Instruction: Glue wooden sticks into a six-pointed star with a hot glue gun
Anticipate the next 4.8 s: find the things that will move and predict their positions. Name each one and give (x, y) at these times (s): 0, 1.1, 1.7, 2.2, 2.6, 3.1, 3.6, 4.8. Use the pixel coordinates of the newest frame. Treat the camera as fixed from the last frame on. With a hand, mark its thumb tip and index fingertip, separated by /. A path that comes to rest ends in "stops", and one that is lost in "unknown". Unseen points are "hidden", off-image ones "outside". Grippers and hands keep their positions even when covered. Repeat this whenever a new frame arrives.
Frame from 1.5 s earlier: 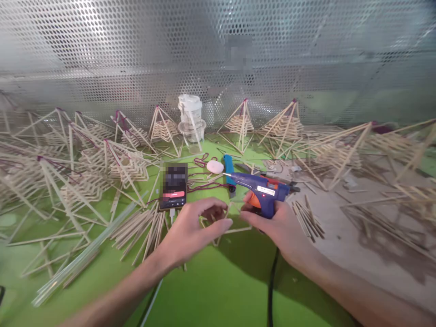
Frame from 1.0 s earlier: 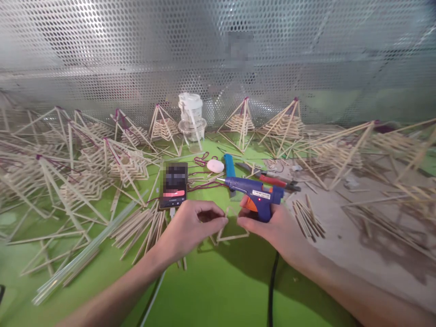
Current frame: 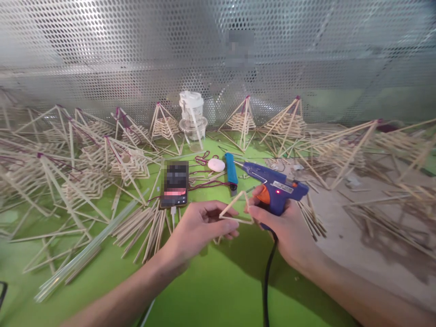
blue hot glue gun: (278, 186) (276, 193) (274, 194) (270, 194) (271, 193) (271, 194) (276, 191) (280, 196)
small wooden stick triangle: (239, 210) (234, 225) (232, 225) (233, 225) (235, 225) (234, 225) (241, 231) (236, 243)
left hand: (240, 224)/(238, 218) (238, 227)/(238, 236) (237, 225)/(235, 238) (236, 223)/(230, 240) (237, 222)/(231, 241) (238, 225)/(232, 242) (239, 217)/(237, 230) (245, 251)/(251, 248)
right hand: (246, 204)/(253, 197) (243, 214)/(246, 211) (241, 215)/(246, 210) (241, 217)/(245, 213) (241, 218)/(246, 214) (240, 219)/(244, 210) (241, 215)/(246, 212) (245, 227)/(245, 225)

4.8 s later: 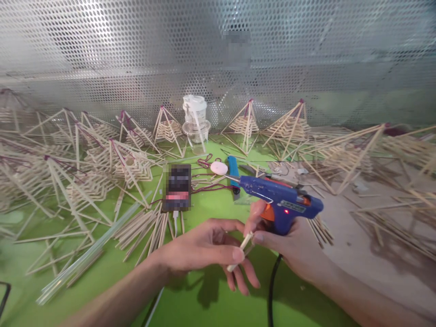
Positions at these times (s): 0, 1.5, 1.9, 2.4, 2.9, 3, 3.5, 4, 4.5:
blue hot glue gun: (285, 202) (291, 211) (290, 209) (296, 179) (262, 197) (259, 205) (258, 202) (260, 192) (261, 192)
small wooden stick triangle: (241, 251) (207, 195) (208, 194) (220, 231) (212, 240) (209, 250) (218, 242) (216, 233) (216, 233)
left hand: (250, 258)/(255, 255) (208, 200)/(208, 177) (208, 200)/(209, 177) (218, 234)/(225, 219) (214, 248)/(217, 230) (210, 256)/(216, 241) (216, 246)/(220, 229) (219, 247)/(224, 213) (217, 242)/(220, 208)
right hand: (249, 233)/(248, 231) (279, 226)/(257, 234) (277, 224)/(262, 231) (287, 183)/(275, 192) (250, 207)/(253, 222) (248, 215)/(253, 233) (247, 210)/(250, 227) (252, 197)/(254, 217) (253, 197)/(254, 214)

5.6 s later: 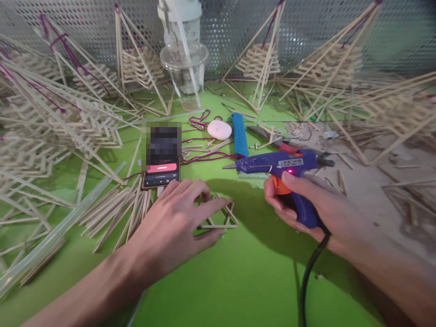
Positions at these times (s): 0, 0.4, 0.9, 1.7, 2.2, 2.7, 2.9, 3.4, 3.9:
blue hot glue gun: (287, 165) (287, 165) (288, 164) (285, 188) stops
small wooden stick triangle: (218, 217) (218, 215) (218, 216) (214, 233) stops
left hand: (216, 222)/(227, 201) (219, 224)/(228, 200) (221, 224)/(228, 201) (214, 237)/(218, 224) (215, 235)/(217, 223) (213, 234)/(217, 222) (216, 232)/(217, 223) stops
right hand: (273, 173)/(269, 197) (276, 173)/(271, 198) (276, 172)/(268, 196) (269, 204)/(278, 223) (268, 205)/(281, 225) (269, 205)/(284, 225) (267, 204)/(284, 224) stops

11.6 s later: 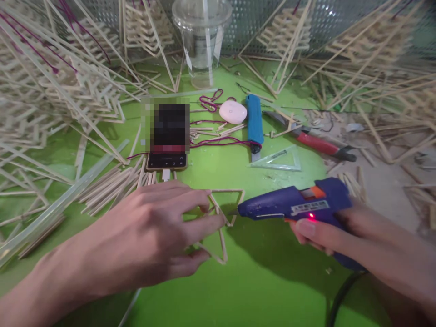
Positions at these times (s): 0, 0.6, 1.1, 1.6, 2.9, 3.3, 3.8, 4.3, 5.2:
blue hot glue gun: hidden (299, 207) (297, 208) (297, 208) hidden (309, 196) (309, 196) (328, 182) (315, 182)
left hand: (205, 240)/(220, 223) (202, 239)/(218, 226) (203, 243)/(218, 225) (194, 236)/(216, 223) (199, 236)/(217, 218) (200, 235)/(216, 217) (199, 234)/(218, 216) (201, 234)/(217, 218) (196, 230)/(216, 217)

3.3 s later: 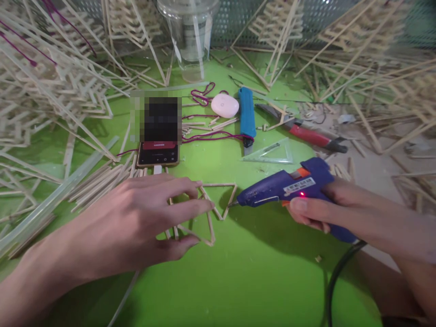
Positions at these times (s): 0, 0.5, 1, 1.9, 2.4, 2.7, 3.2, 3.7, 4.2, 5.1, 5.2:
blue hot glue gun: (297, 186) (297, 187) (314, 171) (304, 173) (305, 173) (304, 172) (345, 143) (368, 122) (312, 140) (299, 151) (299, 151)
small wooden stick triangle: (196, 218) (195, 218) (195, 218) (195, 219) (196, 218) (196, 218) (195, 216) (220, 204) (221, 201) stops
left hand: (192, 228)/(207, 210) (191, 228)/(209, 210) (192, 228)/(208, 211) (188, 224)/(207, 211) (188, 223)/(207, 211) (186, 223)/(207, 212) (191, 224)/(214, 205) (218, 208)/(230, 192) (220, 205)/(231, 185) stops
right hand: (282, 205)/(298, 222) (280, 203)/(295, 220) (301, 185)/(311, 212) (289, 186)/(307, 213) (289, 186)/(312, 216) (289, 193)/(309, 216) (323, 151)/(316, 183) (340, 125)/(325, 161) (301, 145)/(309, 163) (283, 180)/(311, 200) (271, 190)/(295, 208)

